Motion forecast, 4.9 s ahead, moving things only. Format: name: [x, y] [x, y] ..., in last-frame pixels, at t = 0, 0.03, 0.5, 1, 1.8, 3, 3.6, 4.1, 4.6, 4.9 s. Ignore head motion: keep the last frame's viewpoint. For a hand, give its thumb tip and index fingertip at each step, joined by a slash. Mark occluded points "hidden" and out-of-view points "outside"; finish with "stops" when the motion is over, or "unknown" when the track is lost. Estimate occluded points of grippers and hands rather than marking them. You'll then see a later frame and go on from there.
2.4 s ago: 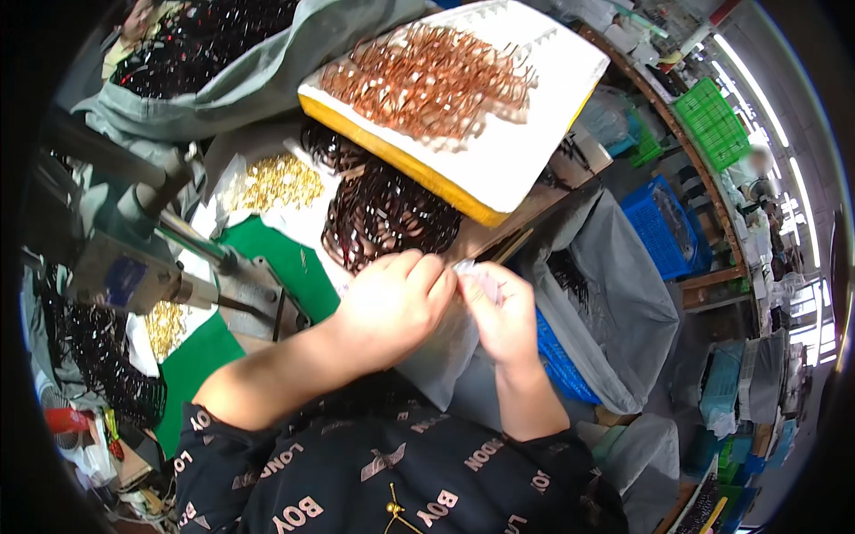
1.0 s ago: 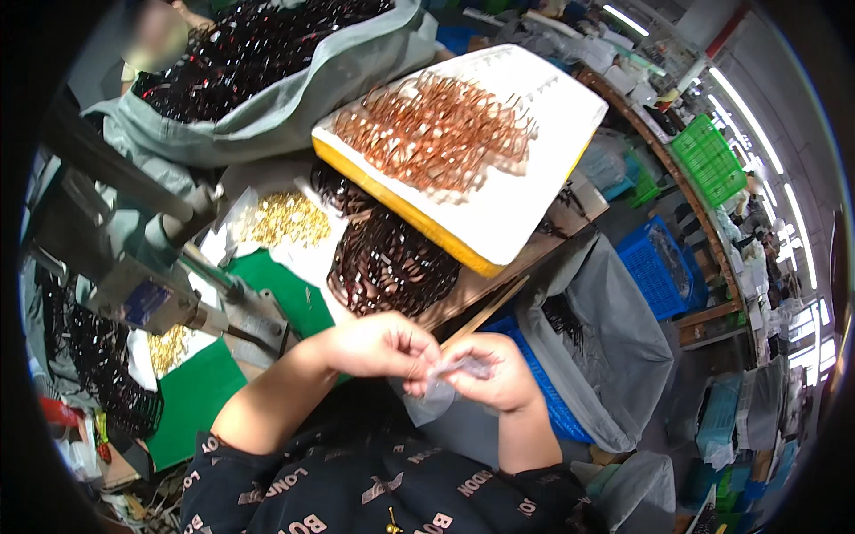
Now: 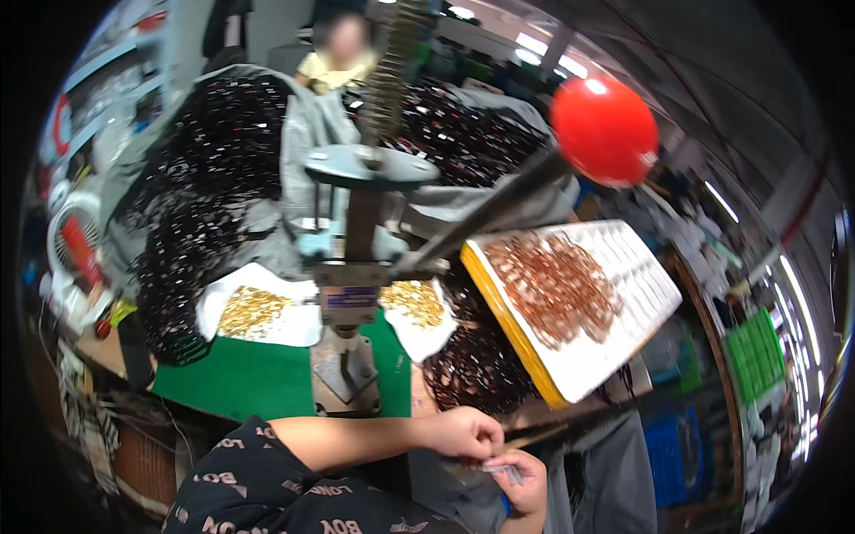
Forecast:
clear plastic bag of small gold parts: [474, 483] [471, 489] [474, 510] [448, 460] [397, 345] [373, 361] [390, 353] [389, 350] [395, 354] [390, 346]
left hand: [490, 452]/[494, 456] [490, 455]/[494, 458] [478, 466]/[474, 464] [430, 460]/[443, 438] [390, 405]/[405, 380] [348, 417]/[347, 352] [343, 411]/[341, 355] [401, 371]/[399, 364] [397, 384]/[390, 386] [393, 384]/[386, 386]
right hand: [490, 472]/[489, 465] [492, 471]/[491, 466] [541, 481]/[537, 471] [542, 429]/[531, 409] [465, 308]/[465, 298] [398, 382]/[402, 375] [412, 375]/[413, 369] [412, 377]/[411, 375] [440, 354]/[445, 350] [402, 349]/[400, 322]

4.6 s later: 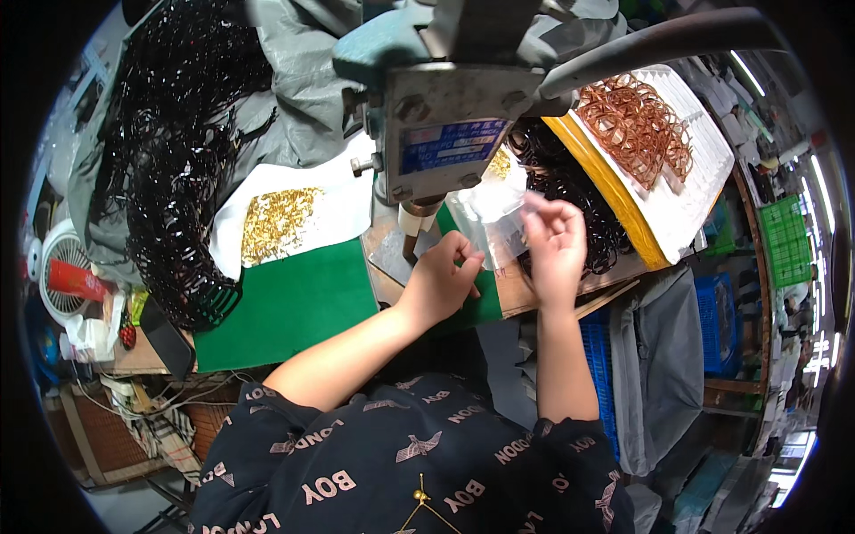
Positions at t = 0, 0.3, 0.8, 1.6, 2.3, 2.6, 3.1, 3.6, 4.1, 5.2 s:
clear plastic bag of small gold parts: [489, 224] [466, 212] [468, 229] [462, 168] [473, 176] [473, 176] [473, 176] [473, 176] hidden [500, 214]
bunch of amber eyeglass frames: [635, 129] [635, 129] [635, 129] [635, 129] [635, 129] [632, 127] [707, 117] [656, 473] [102, 249] [281, 131]
left hand: [479, 257]/[470, 261] [475, 258]/[465, 261] [469, 330]/[472, 316] [515, 356]/[527, 330] [602, 133]/[553, 94] [634, 153]/[590, 92] [689, 126]/[683, 76] [536, 511]/[558, 516] [156, 290]/[130, 282] [235, 175]/[214, 161]
right hand: [531, 213]/[536, 208] [472, 211]/[465, 179] [446, 184]/[436, 170] [454, 155]/[452, 140] [676, 115]/[673, 112] [638, 91]/[643, 111] [726, 112]/[710, 104] [594, 452]/[627, 375] [109, 250]/[104, 184] [525, 235]/[509, 217]

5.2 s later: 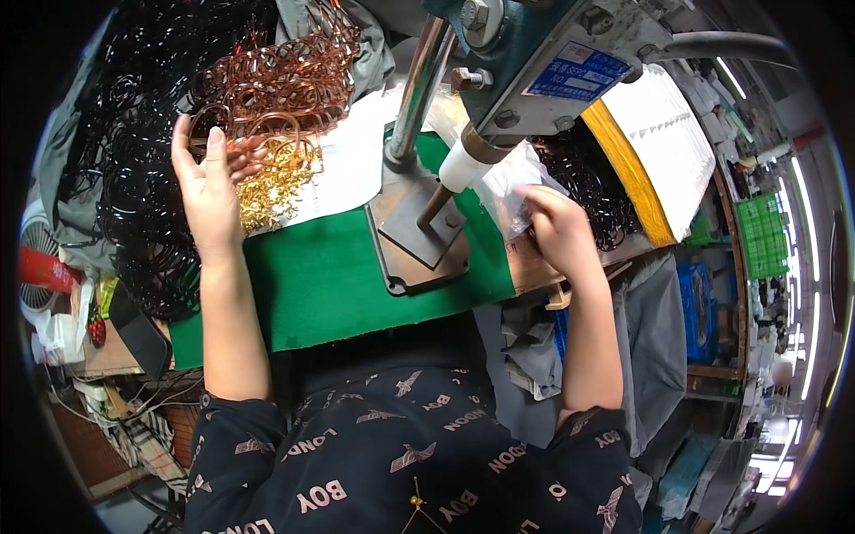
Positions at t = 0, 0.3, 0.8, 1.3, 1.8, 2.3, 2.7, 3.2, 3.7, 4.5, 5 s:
clear plastic bag of small gold parts: [514, 184] [475, 146] [463, 139] [489, 173] [488, 181] stops
amber eyeglass frame: [220, 131] [218, 180] [242, 192] [222, 196] [245, 207] [231, 214] [219, 207] [216, 183] [236, 181] [345, 187] [352, 190]
left hand: [223, 131]/[197, 119] [222, 185]/[210, 165] [227, 192]/[232, 196] [164, 227]/[191, 198] [183, 243]/[218, 201] [176, 248]/[205, 209] [181, 253]/[209, 208] [187, 266]/[205, 204] [258, 294]/[210, 202] [397, 297]/[319, 201] [422, 276]/[340, 213]
right hand: [538, 207]/[521, 188] [468, 127]/[469, 108] [476, 133]/[471, 125] [496, 193]/[491, 183] [471, 222]/[472, 220] [483, 228]/[482, 230] [495, 261]/[487, 249] [499, 264]/[496, 254] [489, 264]/[492, 264] [486, 261]/[492, 257] [433, 267]/[436, 257]

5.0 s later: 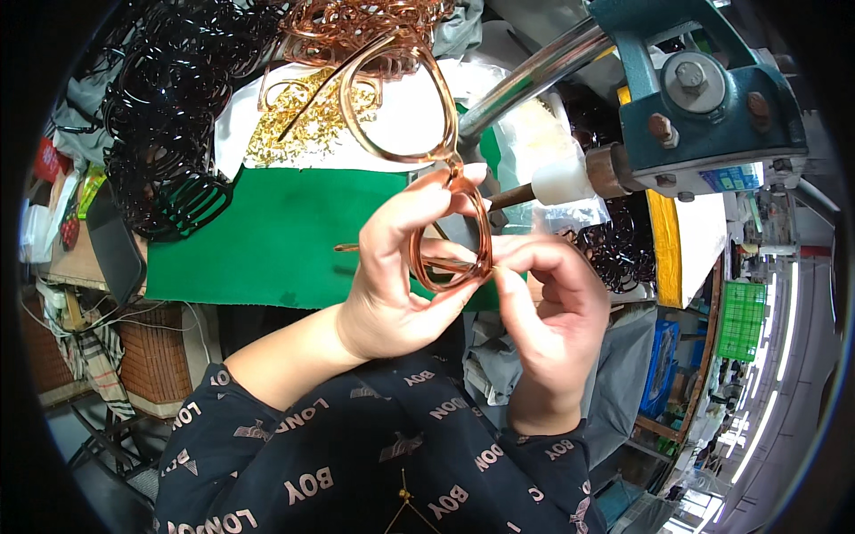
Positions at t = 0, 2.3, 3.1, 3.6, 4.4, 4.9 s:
amber eyeglass frame: [452, 163] [460, 115] [408, 327] [465, 348] [471, 345] [463, 362]
left hand: [481, 278]/[447, 187] [488, 229]/[451, 76] [476, 365]/[469, 368] [493, 343]/[498, 321] [507, 345]/[509, 332] [504, 380]/[506, 373]
right hand: [498, 273]/[506, 264] [605, 272]/[598, 261] [518, 273]/[522, 273] [521, 282]/[522, 276] [499, 280]/[503, 268] [498, 290]/[503, 270]

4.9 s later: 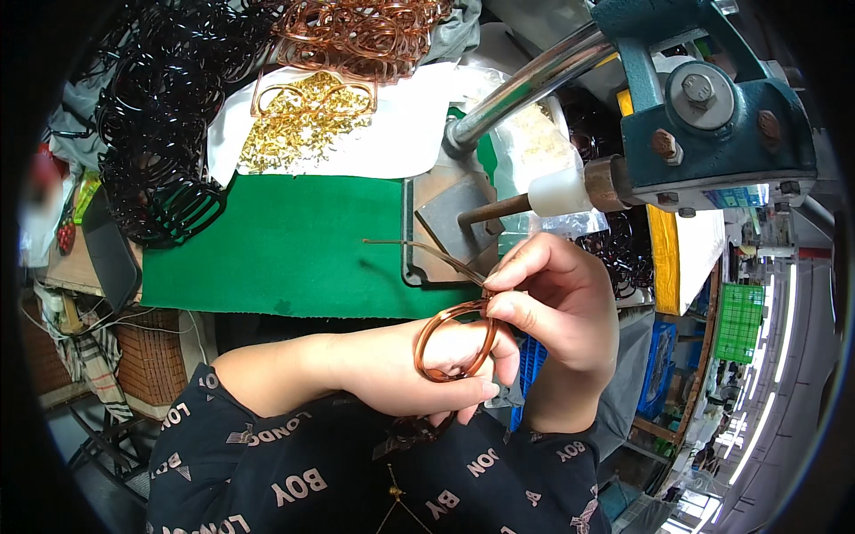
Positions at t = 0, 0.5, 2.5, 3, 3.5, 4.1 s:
amber eyeglass frame: [454, 374] [445, 361] [569, 257] [309, 259] stops
amber eyeglass frame: [314, 96] [314, 96] [314, 96] [314, 96] [171, 34] [196, 132]
press lever with red ball knob: [818, 216] hidden [802, 260] hidden hidden hidden
left hand: [496, 392]/[498, 385] [492, 373]/[497, 359] [617, 243]/[611, 288] [315, 202]/[297, 172] [166, 17]/[208, 3] [194, 320]/[203, 88]
right hand: [489, 303]/[494, 283] [472, 261]/[463, 249] unknown

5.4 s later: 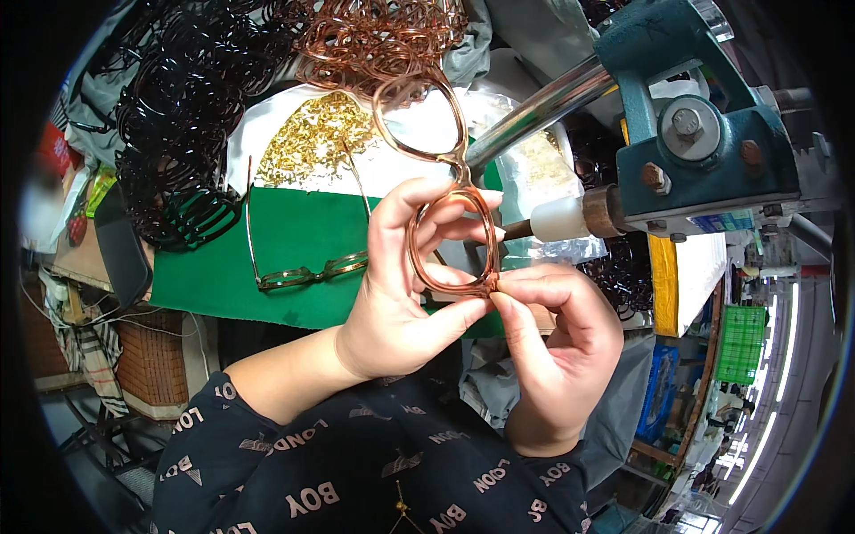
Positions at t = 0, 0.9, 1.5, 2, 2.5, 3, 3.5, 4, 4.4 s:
amber eyeglass frame: [461, 174] [548, 172] [542, 135] [506, 170] [485, 310] [457, 388] [477, 367] [476, 378] [483, 372]
left hand: [488, 307]/[445, 176] [547, 296]/[534, 162] [572, 250]/[520, 129] [503, 300]/[467, 131] [502, 424]/[524, 370] [490, 404]/[501, 377] [496, 362]/[497, 330] [517, 381]/[517, 364] [525, 373]/[520, 362]
right hand: [503, 297]/[513, 287] [562, 272]/[545, 258] unknown

